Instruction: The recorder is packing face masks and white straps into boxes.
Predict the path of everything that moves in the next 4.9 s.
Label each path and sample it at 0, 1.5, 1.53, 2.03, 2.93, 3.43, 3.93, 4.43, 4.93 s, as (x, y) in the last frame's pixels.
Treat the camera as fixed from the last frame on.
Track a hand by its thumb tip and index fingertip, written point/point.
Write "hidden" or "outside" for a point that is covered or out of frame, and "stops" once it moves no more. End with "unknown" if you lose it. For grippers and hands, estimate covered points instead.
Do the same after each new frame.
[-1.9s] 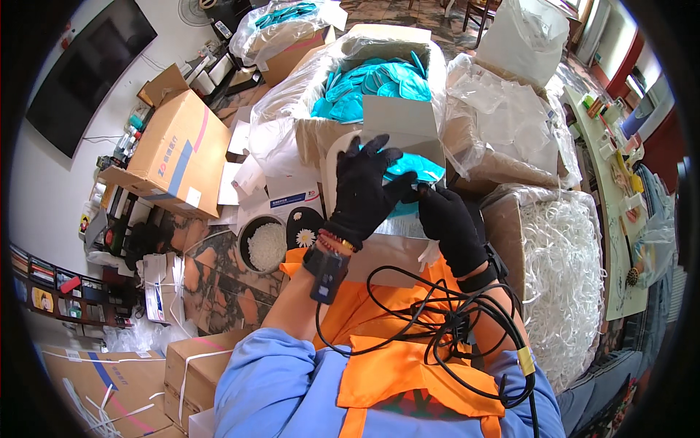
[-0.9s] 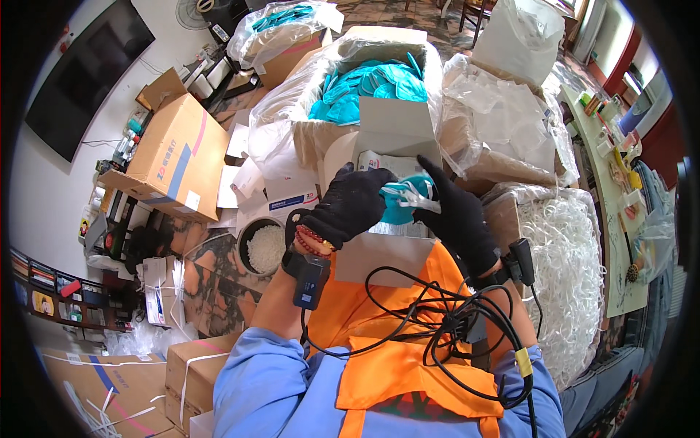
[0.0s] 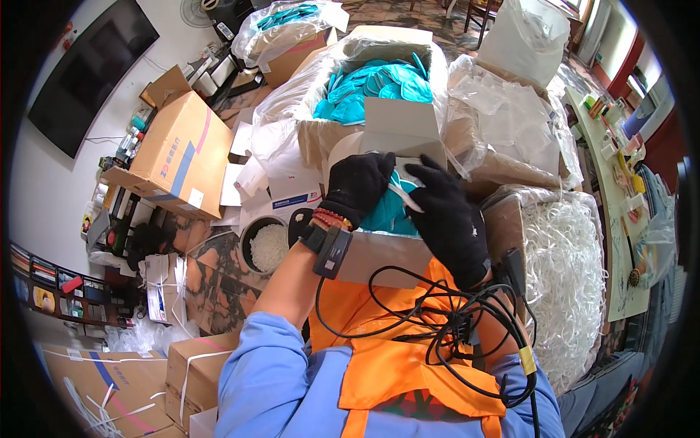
bunch of teal face masks: (388, 208) (368, 212) (364, 210) (340, 171) (396, 112) hidden hidden hidden hidden
bunch of white elastic straps: (402, 193) (381, 197) (379, 197) (407, 280) (425, 220) (448, 182) (449, 183) (445, 193) (380, 199)
left hand: (393, 165)/(384, 166) (371, 162)/(377, 153) (369, 161)/(375, 152) (320, 144)/(327, 144) (388, 105)/(385, 93) (421, 154)/(444, 169) (438, 204)/(448, 224) (396, 214)/(400, 237) (389, 193)/(390, 193)
right hand: (413, 205)/(413, 194) (381, 203)/(380, 189) (380, 205)/(379, 195) (381, 251)/(384, 235) (426, 175)/(421, 169) (468, 132)/(445, 130) (479, 132)/(446, 126) (490, 146)/(476, 140) (474, 143)/(455, 139)

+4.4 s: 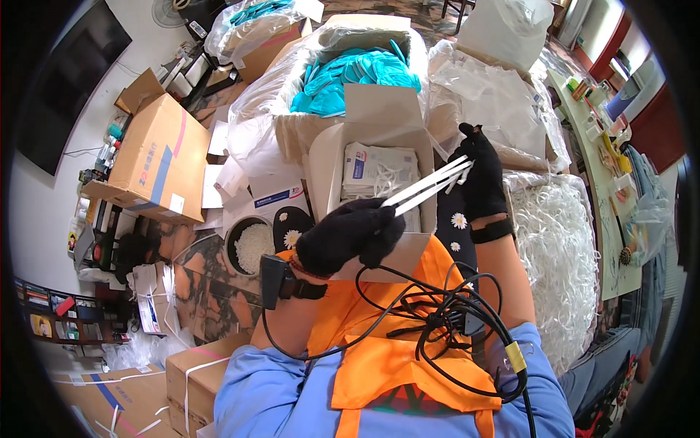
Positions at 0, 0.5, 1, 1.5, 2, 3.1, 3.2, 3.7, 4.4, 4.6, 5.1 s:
bunch of white elastic straps: (432, 184) (364, 195) (422, 205) (417, 200) (418, 206) (403, 224) (404, 227) (446, 280) hidden hidden hidden
left hand: (383, 211)/(389, 235) (373, 188)/(374, 188) (429, 226)/(429, 202) (419, 232)/(420, 210) (423, 212)/(422, 202) (395, 232)/(393, 228) (394, 236)/(390, 233) (406, 301)/(414, 302) (242, 256)/(241, 249) (239, 255)/(232, 241) (366, 184)/(346, 180)
right hand: (476, 132)/(461, 127) (461, 131)/(440, 128) (442, 136)/(422, 140) (458, 136)/(436, 135) (429, 146)/(419, 146) (398, 243)/(391, 239) (400, 247)/(394, 243) (432, 282)/(423, 292) (586, 204)/(579, 208) (595, 231)/(603, 229) (570, 211)/(576, 206)

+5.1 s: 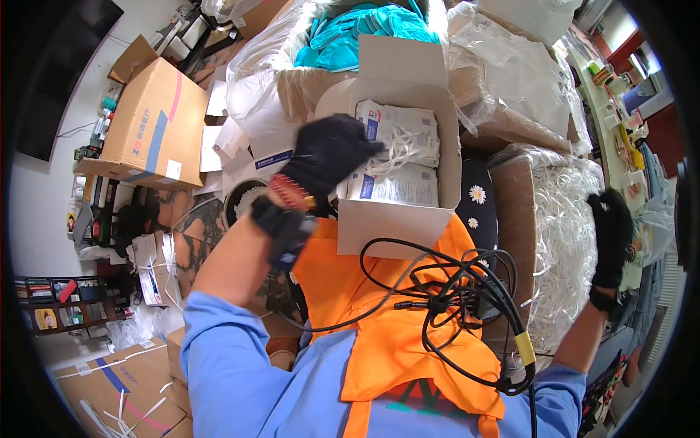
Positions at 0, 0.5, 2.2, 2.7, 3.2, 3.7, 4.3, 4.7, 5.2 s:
tangle of white elastic straps: (398, 151) hidden (448, 148) (429, 151) (448, 138) (444, 133) (442, 129) (454, 136) (437, 140)
left hand: (379, 148)/(356, 143) (393, 177)/(386, 163) (392, 168)/(384, 161) (390, 127)/(398, 121) (428, 155)/(435, 157) (425, 134)/(439, 137) (436, 167)/(433, 149) (405, 140)/(401, 142) (429, 162)/(442, 161)
right hand: (593, 201)/(600, 198) (406, 157)/(388, 139) (467, 130)/(453, 143) (445, 161)/(451, 182) (457, 117)/(456, 142) (456, 118)/(456, 150) (463, 113)/(459, 142) (461, 112)/(449, 134) (448, 114)/(436, 121)

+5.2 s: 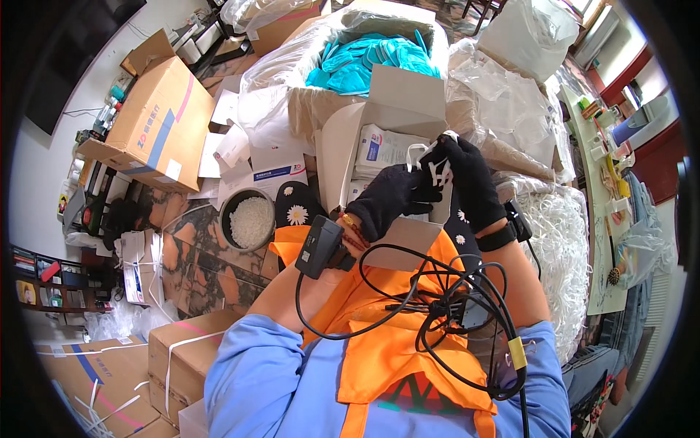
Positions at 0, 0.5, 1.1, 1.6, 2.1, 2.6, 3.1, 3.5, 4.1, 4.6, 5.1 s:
tangle of white elastic straps: (434, 162) (419, 155) (431, 164) (428, 163) (429, 163) (438, 167) (423, 179) (426, 183) (448, 237) (471, 310) (507, 270)
left hand: (426, 180)/(437, 181) (437, 190)/(441, 173) (427, 199)/(424, 190) (419, 177)/(420, 184) (423, 203)/(431, 182) (422, 177)/(420, 186) (407, 206)/(420, 199) (404, 211)/(410, 205) (413, 227)/(419, 217) (411, 317)/(419, 310) (319, 273)/(322, 281)
right hand: (445, 139)/(434, 146) (422, 155)/(418, 159) (434, 148)/(425, 161) (442, 147)/(426, 150) (433, 156)/(420, 152) (466, 158)/(454, 156) (423, 193)/(410, 176) (452, 159)/(453, 152) (418, 234)/(410, 225) (456, 318)/(441, 320) (495, 259)/(485, 267)

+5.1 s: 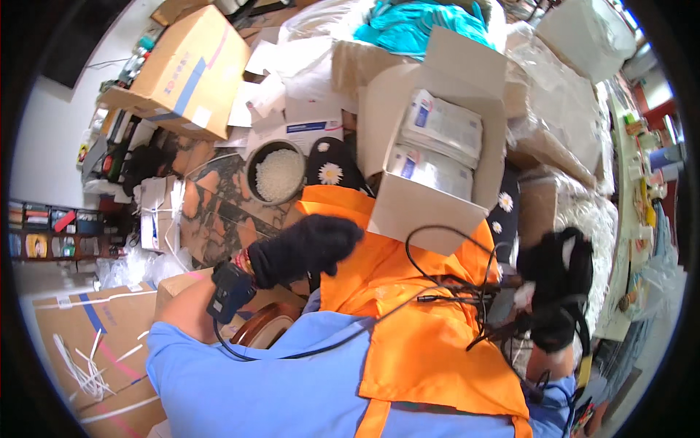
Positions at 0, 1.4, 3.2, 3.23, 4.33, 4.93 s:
tangle of white elastic straps: (547, 274) (469, 248) hidden hidden hidden hidden
mask in white plastic packet: (443, 125) (443, 125) (429, 124) (429, 123) (418, 189) (416, 220)
left hand: (350, 241)/(350, 250) (425, 256)/(422, 257) (405, 171)/(402, 145) (409, 165)/(409, 131) (414, 133)/(412, 132) (418, 148)/(440, 121)
right hand: (538, 260)/(526, 266) (531, 188)/(514, 187) (444, 131)/(445, 127) (445, 133)/(447, 129) (425, 228)/(432, 224) (411, 233)/(412, 227)

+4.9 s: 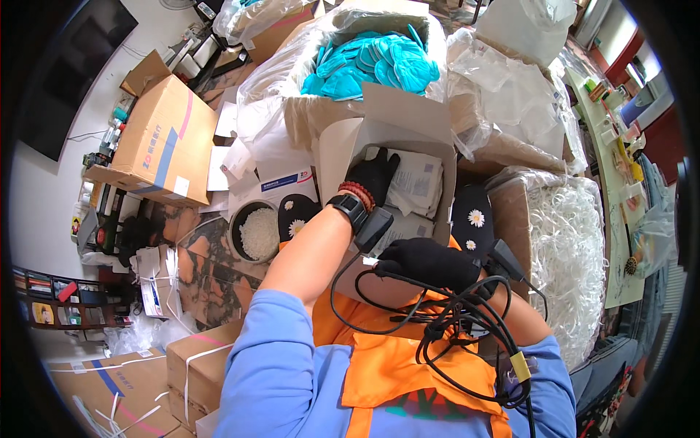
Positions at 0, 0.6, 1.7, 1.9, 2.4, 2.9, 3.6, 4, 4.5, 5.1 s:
mask in white plastic packet: (413, 177) (397, 218) (400, 214) (401, 220) (383, 233) (384, 259) (410, 252) (410, 252) (410, 252) hidden
mask in white plastic packet: hidden (398, 176) (398, 176) (398, 176) (398, 176) (418, 188) (400, 230) (382, 214) (392, 229) (395, 239)
left hand: (379, 187)/(395, 155) (386, 211)/(385, 195) (391, 183)/(388, 178) (393, 185)/(389, 182) (386, 187)/(382, 187) (374, 196)/(389, 169) (392, 182)/(389, 171) (387, 192)/(378, 179) (403, 177)/(399, 176) (400, 166)/(393, 167)
right hand: (379, 271)/(383, 264) (408, 231)/(414, 220) (399, 194)/(402, 179) (399, 196)/(402, 193) (384, 259)/(385, 256) (394, 278)/(384, 253) (416, 183)/(416, 160) (404, 189)/(400, 169) (400, 194)/(401, 188) (403, 246)/(407, 242)

